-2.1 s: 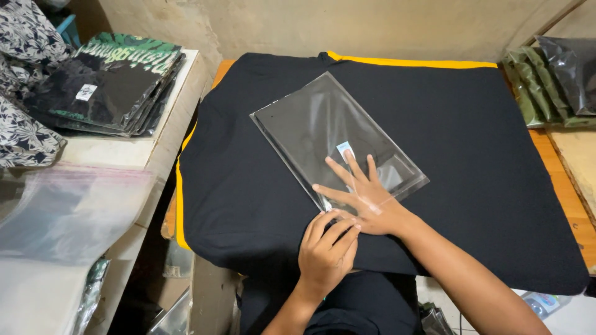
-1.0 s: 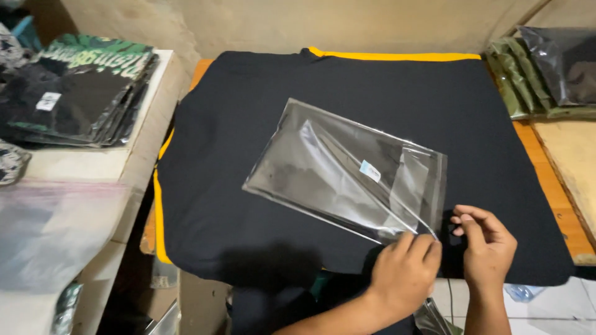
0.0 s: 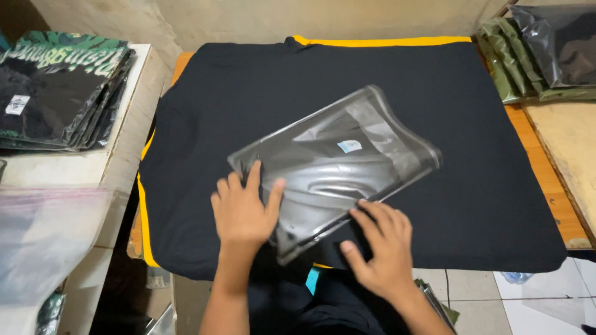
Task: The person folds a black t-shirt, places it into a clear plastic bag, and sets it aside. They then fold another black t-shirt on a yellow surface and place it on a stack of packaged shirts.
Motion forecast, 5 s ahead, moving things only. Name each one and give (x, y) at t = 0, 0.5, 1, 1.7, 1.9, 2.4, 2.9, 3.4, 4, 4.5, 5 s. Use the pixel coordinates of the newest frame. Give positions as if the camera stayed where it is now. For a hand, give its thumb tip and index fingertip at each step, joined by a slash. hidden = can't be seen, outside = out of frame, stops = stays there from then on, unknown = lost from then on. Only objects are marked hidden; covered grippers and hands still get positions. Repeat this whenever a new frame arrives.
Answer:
black t-shirt in clear plastic bag: (331, 173) (340, 194) (342, 197) (340, 197) (340, 190) (338, 176) (321, 45) (328, 125) (333, 139) (332, 127) (332, 129)
left hand: (280, 184)/(256, 162) (361, 285)/(314, 250) (278, 143)/(275, 146) (277, 139)/(280, 140) (275, 130)/(278, 131) (268, 111)/(270, 111) outside (268, 152)/(270, 151) (275, 197)/(280, 197) (276, 174)/(277, 176) (274, 176)/(275, 182)
right hand: (344, 243)/(353, 212) (387, 177)/(386, 171) (385, 128)/(390, 131) (385, 132)/(385, 133) (389, 119)/(386, 120) (391, 97)/(389, 97) outside (399, 153)/(401, 153) (394, 198)/(391, 198) (396, 174)/(393, 178) (388, 173)/(394, 163)

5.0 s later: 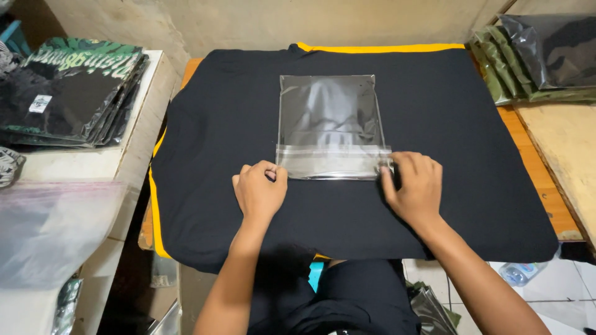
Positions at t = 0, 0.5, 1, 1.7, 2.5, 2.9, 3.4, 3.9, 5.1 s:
black t-shirt in clear plastic bag: (332, 127) (332, 127) (332, 125) (348, 142) (397, 183) (422, 180) (501, 172) (595, 156) (574, 148)
left hand: (277, 172)/(278, 178) (277, 172)/(279, 172) (266, 163)/(265, 158) (276, 168)/(279, 151) (346, 185)/(335, 188) (372, 190)/(357, 195) (460, 174)/(443, 186) (543, 159)/(535, 153) (531, 262)/(566, 249)
right hand: (385, 168)/(391, 158) (320, 183)/(320, 162) (329, 165)/(326, 155) (421, 107)/(412, 109) (441, 137)/(440, 140) (485, 156)/(485, 157) (576, 153)/(569, 156) outside (468, 202)/(478, 179)

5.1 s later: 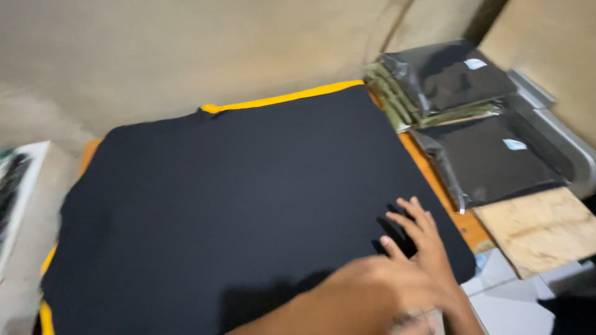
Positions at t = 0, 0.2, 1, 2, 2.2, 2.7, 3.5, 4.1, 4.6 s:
loose black t-shirt: (251, 209) (251, 209) (251, 209) (257, 215) (260, 216) (261, 217) (256, 221) (245, 217) (252, 188)
right hand: (386, 239)/(388, 215) (356, 249)/(360, 221) (384, 258)/(388, 239) (477, 254)/(481, 259) (480, 257)/(482, 259) (487, 257)/(485, 252) (466, 256)/(472, 246) (459, 224)/(462, 222) (428, 173)/(432, 175)

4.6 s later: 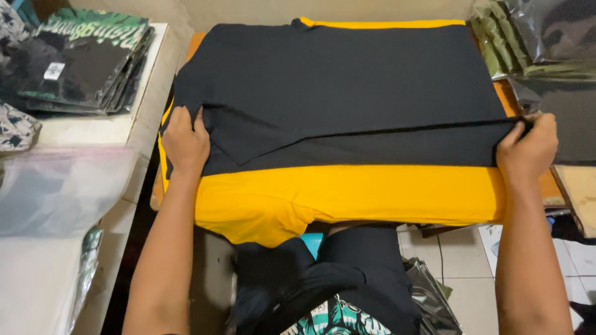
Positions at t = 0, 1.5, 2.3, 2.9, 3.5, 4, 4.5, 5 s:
loose black t-shirt: (340, 100) (336, 95) (335, 92) (337, 88) (341, 90) (334, 91) stops
left hand: (198, 110)/(194, 124) (216, 57)/(212, 69) (184, 119)/(177, 114) (158, 135)/(157, 119) (159, 142)/(165, 131) (242, 131)/(248, 126) (356, 115)/(357, 99) (280, 135)/(272, 112)
right hand: (523, 121)/(527, 124) (494, 81)/(501, 79) (507, 108)/(514, 109) (525, 109)/(524, 109) (520, 119)/(519, 115) (467, 101)/(471, 96) (436, 105)/(448, 89) (434, 100)/(451, 81)

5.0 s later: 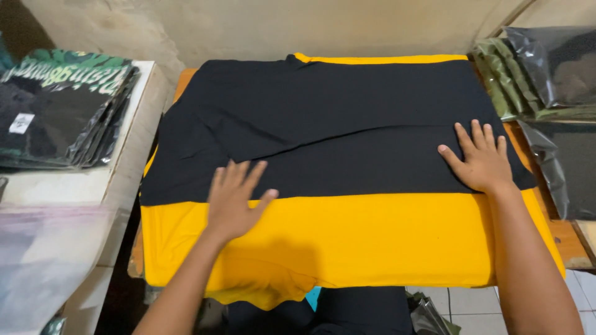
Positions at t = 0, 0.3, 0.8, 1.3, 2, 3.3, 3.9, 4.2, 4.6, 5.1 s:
loose black t-shirt: (333, 132) (333, 132) (333, 132) (318, 133) (318, 133) (325, 131) (332, 132) (332, 132) (328, 138) (324, 143)
left hand: (274, 192)/(264, 163) (216, 185)/(191, 161) (215, 184)/(190, 165) (213, 187)/(205, 163) (201, 176)/(183, 160) (200, 149)/(187, 112) (260, 145)/(244, 127) (262, 141)/(241, 125) (260, 144)/(241, 122) (245, 128)/(233, 116)
right hand: (442, 148)/(457, 125) (429, 153)/(450, 132) (301, 185)/(296, 158) (235, 160)/(227, 151) (291, 187)/(286, 184) (299, 139)/(295, 135) (347, 108)/(349, 94) (389, 83)/(397, 70) (434, 65)/(436, 59) (439, 66)/(445, 68)

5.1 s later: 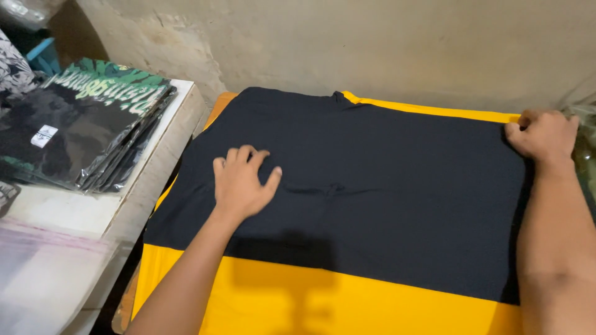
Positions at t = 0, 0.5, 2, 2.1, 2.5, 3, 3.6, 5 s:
loose black t-shirt: (361, 191) (358, 190) (372, 197) (369, 199) (373, 211) (377, 208) (380, 211) (366, 210)
left hand: (277, 170)/(266, 153) (244, 101)/(232, 96) (222, 108)/(221, 108) (217, 115)/(216, 113) (197, 155)/(198, 152) (203, 174)/(205, 168) (200, 177)/(203, 170) (203, 162)/(210, 175)
right hand: (512, 125)/(518, 127) (527, 125)/(530, 117) outside outside outside unknown

